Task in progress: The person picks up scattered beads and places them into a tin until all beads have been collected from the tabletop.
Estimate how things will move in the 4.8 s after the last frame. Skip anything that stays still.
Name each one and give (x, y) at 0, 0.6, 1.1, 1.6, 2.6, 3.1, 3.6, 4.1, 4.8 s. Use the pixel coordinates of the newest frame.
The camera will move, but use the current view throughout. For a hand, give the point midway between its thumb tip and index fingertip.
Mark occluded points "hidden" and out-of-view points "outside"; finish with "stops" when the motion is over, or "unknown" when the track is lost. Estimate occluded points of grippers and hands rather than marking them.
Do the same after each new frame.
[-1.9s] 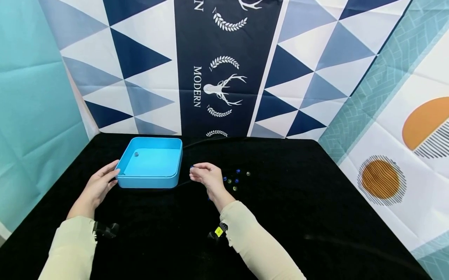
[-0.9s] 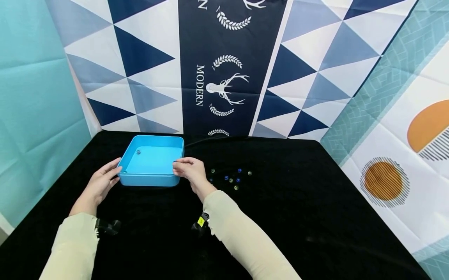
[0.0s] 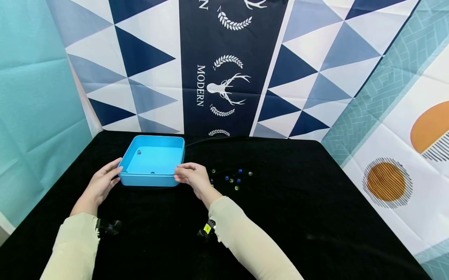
right hand: (183, 168) (194, 175) (206, 181) (218, 185) (248, 180) (259, 172) (260, 169) (258, 172) (258, 174)

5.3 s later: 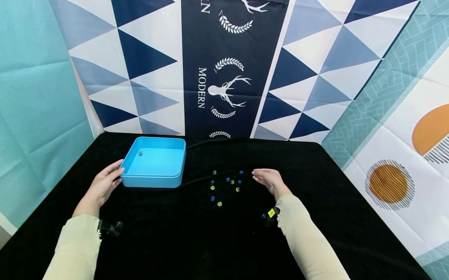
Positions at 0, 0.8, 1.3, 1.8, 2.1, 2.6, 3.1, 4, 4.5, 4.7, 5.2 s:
right hand: (261, 173) (256, 170) (249, 169) (241, 167) (236, 168) (230, 168) (221, 169) (199, 172) (186, 170) (184, 170) (179, 167)

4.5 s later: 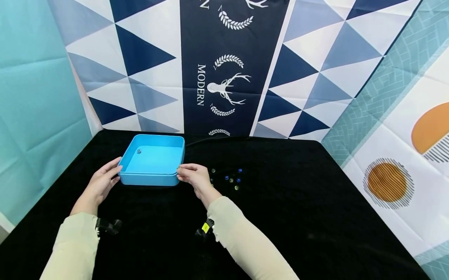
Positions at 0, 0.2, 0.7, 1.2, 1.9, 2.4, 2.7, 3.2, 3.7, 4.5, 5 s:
right hand: (185, 169) (182, 169) (178, 166) (172, 164) (175, 170) (188, 174) (193, 177) (206, 183) (223, 187) (246, 174) (250, 169)

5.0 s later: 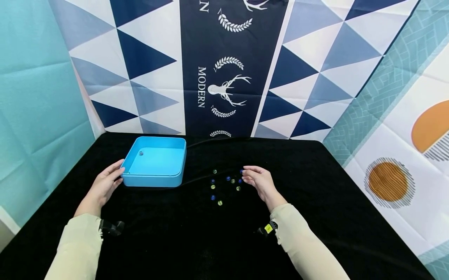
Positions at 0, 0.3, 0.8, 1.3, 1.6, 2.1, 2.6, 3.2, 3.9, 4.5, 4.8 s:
blue glass bead: (241, 172) (241, 172) (241, 172) (240, 172) (240, 172) (241, 169) (236, 170) (224, 172) (208, 172) (198, 172) hidden
right hand: (251, 169) (251, 167) (250, 168) (248, 171) (248, 171) (249, 167) (244, 170) (231, 172) (215, 173) (204, 173) (199, 173)

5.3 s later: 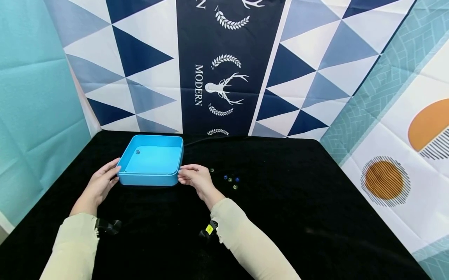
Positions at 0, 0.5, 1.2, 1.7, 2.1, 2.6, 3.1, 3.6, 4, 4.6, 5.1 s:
right hand: (186, 170) (180, 167) (171, 165) (173, 166) (178, 169) (188, 173) (200, 180) (216, 182) (227, 184) (247, 182) (248, 179)

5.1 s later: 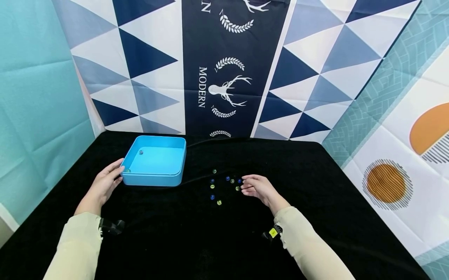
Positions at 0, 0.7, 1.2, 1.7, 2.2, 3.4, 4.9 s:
blue glass bead: (239, 181) (239, 181) (242, 177) (241, 175) (235, 174) (216, 172) (187, 172)
right hand: (251, 180) (247, 181) (249, 177) (249, 175) (243, 174) (224, 173) (194, 172)

